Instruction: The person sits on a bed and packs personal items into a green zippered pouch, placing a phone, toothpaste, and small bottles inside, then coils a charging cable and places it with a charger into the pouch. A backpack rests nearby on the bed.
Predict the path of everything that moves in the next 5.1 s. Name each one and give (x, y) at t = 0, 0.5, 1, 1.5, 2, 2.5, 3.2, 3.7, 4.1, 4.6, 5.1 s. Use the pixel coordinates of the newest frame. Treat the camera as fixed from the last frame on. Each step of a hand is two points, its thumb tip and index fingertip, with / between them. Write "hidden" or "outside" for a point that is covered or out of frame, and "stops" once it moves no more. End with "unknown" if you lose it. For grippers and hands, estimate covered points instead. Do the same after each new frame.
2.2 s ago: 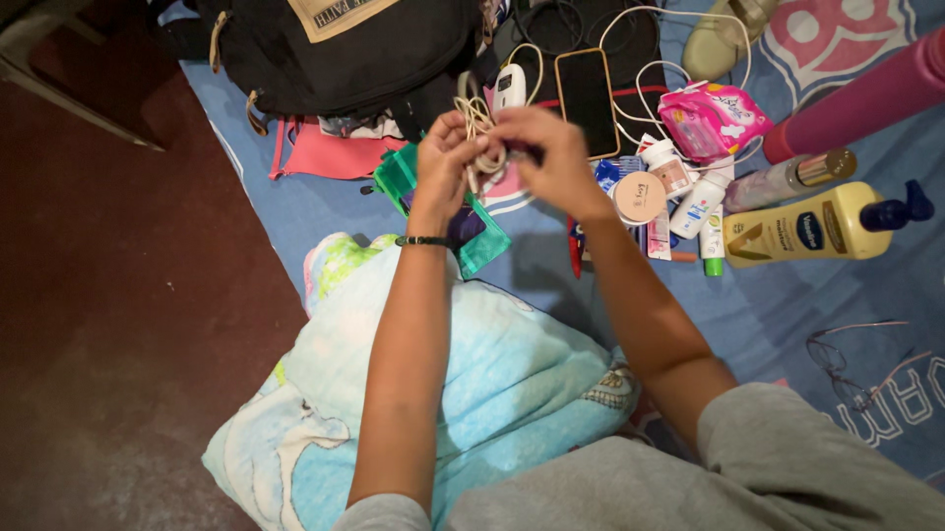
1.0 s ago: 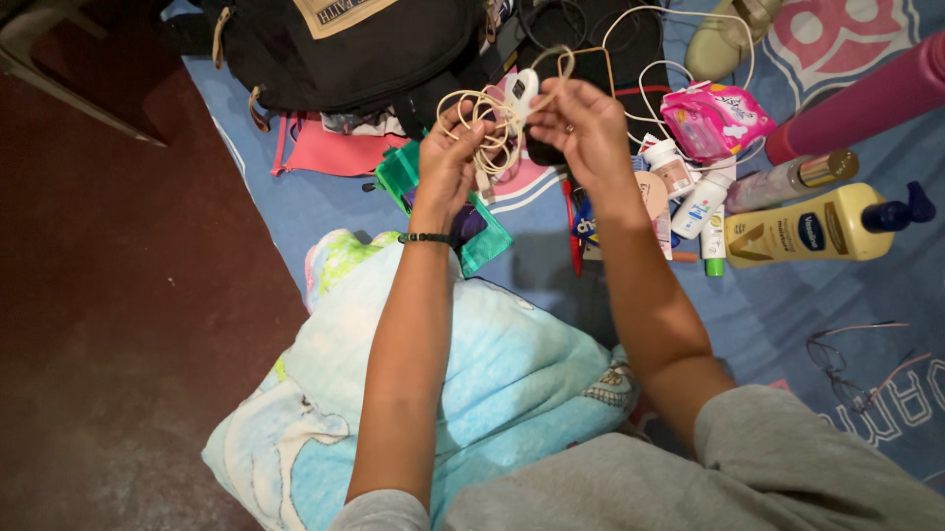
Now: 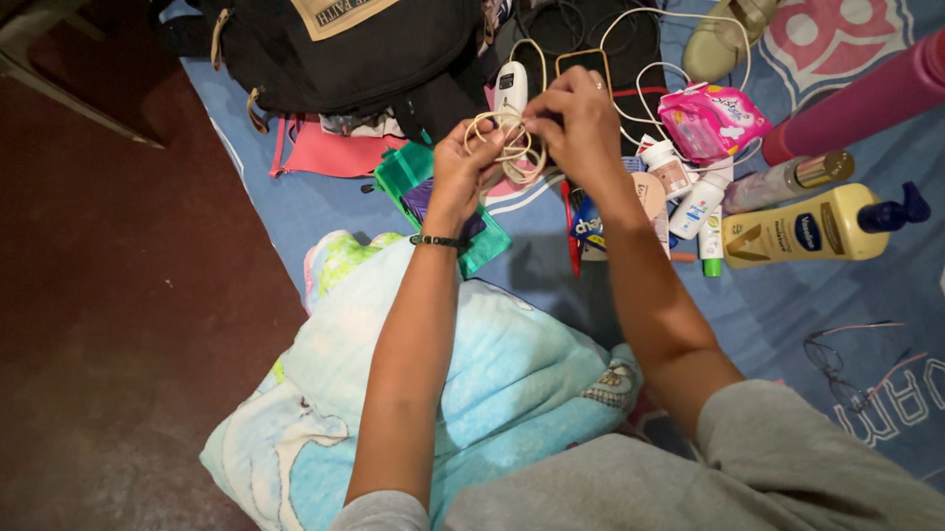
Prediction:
left hand: (499, 135)/(490, 127) (494, 132)/(479, 127) (499, 133)/(485, 134) (500, 128)/(491, 126) (513, 145)/(518, 122) (477, 123)/(485, 115) (485, 129)/(464, 114) (498, 135)/(481, 118) (488, 130)/(468, 113) (454, 122)/(437, 105) (515, 142)/(517, 120)
right hand: (532, 119)/(533, 108) (562, 107)/(579, 81) (552, 115)/(554, 114) (557, 115)/(552, 127) (601, 91)/(591, 97) (588, 105)/(576, 110) (565, 138)/(550, 131) (562, 135)/(551, 120) (594, 97)/(573, 108) (643, 95)/(636, 102) (543, 104)/(534, 76)

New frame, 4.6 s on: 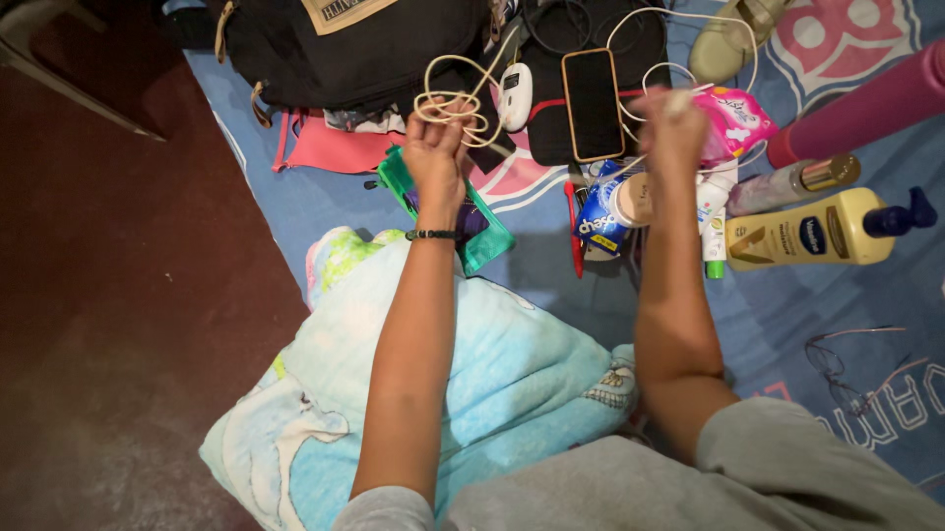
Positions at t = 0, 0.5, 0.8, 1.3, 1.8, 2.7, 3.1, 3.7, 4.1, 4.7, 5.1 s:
small white and teal mouse with cream cable: (511, 97) (516, 105) (522, 99) (521, 100) (569, 101) (521, 99) (530, 92) (532, 97) (521, 93) (514, 100) (513, 97)
left hand: (457, 120)/(440, 103) (519, 142)/(521, 120) (515, 143)/(512, 114) (494, 109)/(468, 75) (565, 106)/(557, 71) (576, 112)/(590, 112) (518, 83)/(527, 117) (509, 58)/(517, 27) (562, 96)/(577, 123) (434, 46)/(440, 29) (556, 106)/(576, 133)
right hand: (646, 97)/(639, 104) (548, 104)/(540, 75) (544, 130)/(550, 117) (565, 130)/(558, 99) (604, 70)/(592, 56) (581, 130)/(584, 65) (635, 69)/(631, 79) (598, 106)/(604, 107) (569, 104)/(576, 69) (599, 109)/(600, 109) (570, 112)/(565, 95)

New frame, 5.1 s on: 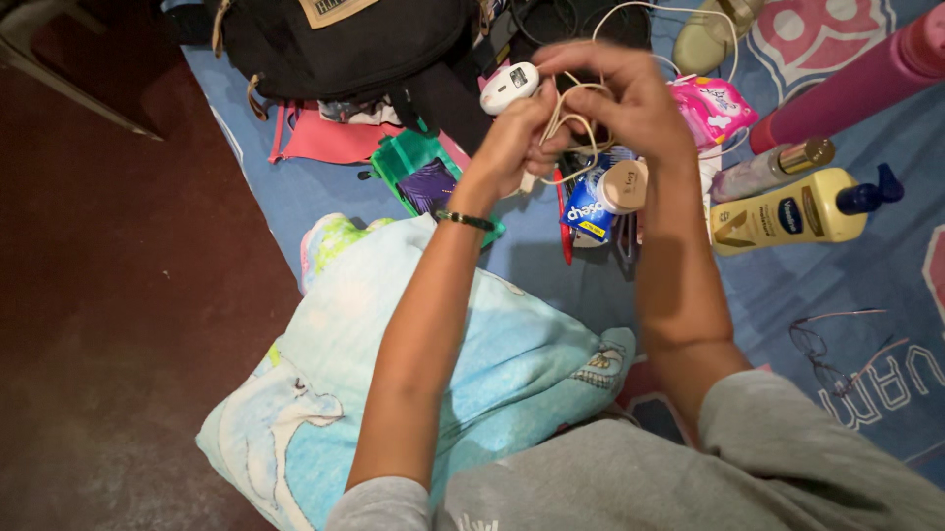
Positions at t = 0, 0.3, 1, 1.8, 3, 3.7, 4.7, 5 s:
small white and teal mouse with cream cable: (511, 87) (519, 79) (509, 92) (519, 102) (519, 120) (527, 123) (557, 106) (551, 105)
left hand: (554, 97)/(573, 123) (552, 87)/(556, 112) (388, 38)/(401, 23) (487, 77)/(515, 55) (412, 40)/(422, 1) (542, 59)/(550, 63) (528, 76)/(526, 74) (527, 82)/(536, 80)
right hand: (567, 100)/(562, 85) (567, 108)/(563, 113) (566, 125)/(566, 120) (569, 115)/(580, 105) (651, 43)/(635, 50) (549, 117)/(559, 80) (589, 112)/(584, 83) (581, 112)/(578, 86)

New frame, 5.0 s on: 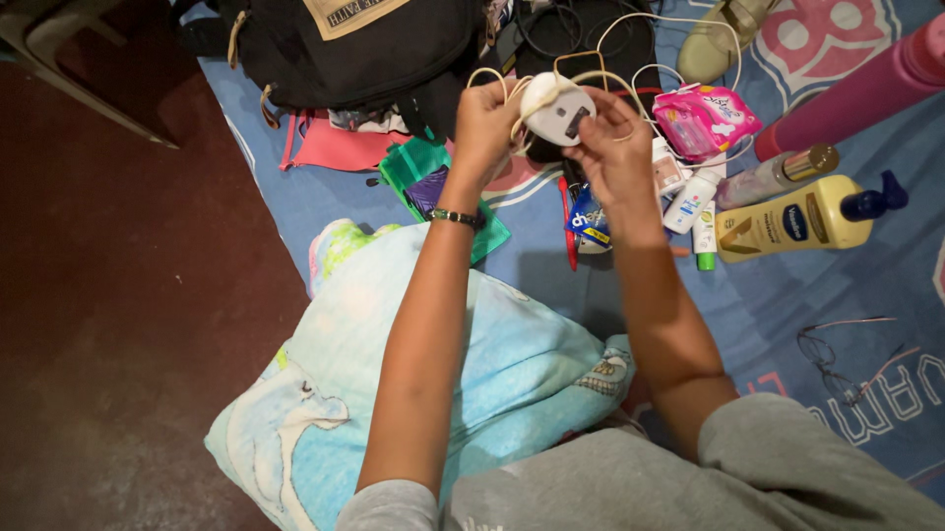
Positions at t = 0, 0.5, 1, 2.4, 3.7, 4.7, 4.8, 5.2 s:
small white and teal mouse with cream cable: (557, 111) (556, 87) (557, 103) (564, 162) (546, 180) (512, 192) (518, 196) (546, 160)
left hand: (533, 88)/(542, 86) (535, 92)/(543, 79) (570, 127)/(554, 95) (461, 47)/(488, 29) (490, 89)/(505, 91) (491, 84)/(498, 95) (490, 87)/(496, 99) (519, 108)/(519, 120)
right hand: (586, 118)/(584, 93) (579, 111)/(584, 93) (563, 127)/(594, 51) (559, 166)/(569, 125) (599, 69)/(583, 83) (529, 221)/(528, 173) (528, 223)/(534, 179) (544, 174)/(572, 84)

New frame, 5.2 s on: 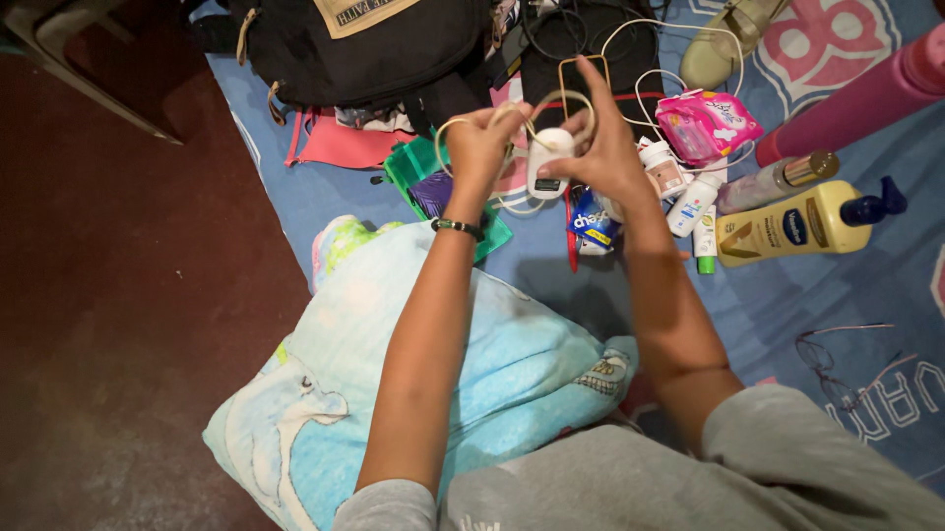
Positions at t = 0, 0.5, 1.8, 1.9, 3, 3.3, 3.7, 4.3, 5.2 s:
small white and teal mouse with cream cable: (549, 159) (567, 116) (621, 131) (583, 149) (531, 211) (531, 213) (532, 212) (531, 210) (548, 214)
left hand: (523, 107)/(522, 119) (557, 135)/(550, 129) (434, 63)/(456, 70) (440, 60)/(465, 62) (535, 88)/(534, 165) (559, 93)/(556, 171) (542, 75)/(561, 111) (419, 24)/(432, 3) (476, 44)/(475, 18)
right hand: (547, 173)/(576, 84) (575, 110)/(602, 110) (622, 144)/(644, 118) (586, 161)/(600, 137) (589, 129)/(558, 69) (545, 164)/(521, 106) (555, 83)/(546, 78) (575, 89)/(571, 95) (569, 107)/(576, 103)

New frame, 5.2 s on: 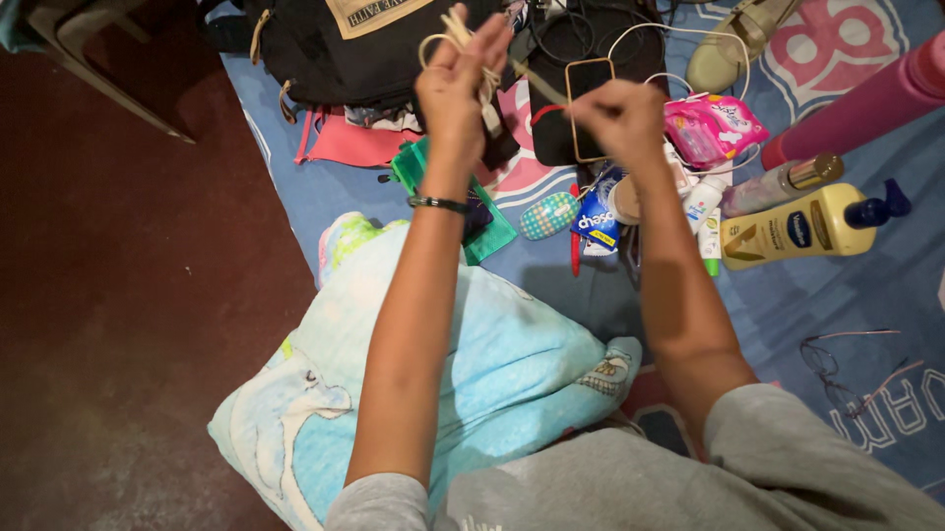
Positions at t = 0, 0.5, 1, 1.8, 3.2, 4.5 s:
small white and teal mouse with cream cable: (549, 214) (544, 213) (591, 145) (547, 139) (579, 131) (568, 151)
left hand: (478, 44)/(477, 18) (539, 97)/(551, 122) (450, 47)/(471, 33) (543, 95)/(543, 135) (537, 119)/(544, 95) (537, 101)/(507, 89)
right hand: (571, 107)/(578, 103) (557, 98)/(571, 95) (576, 113)/(574, 113) (543, 128)/(553, 107) (567, 77)/(575, 80) (559, 96)/(570, 101)

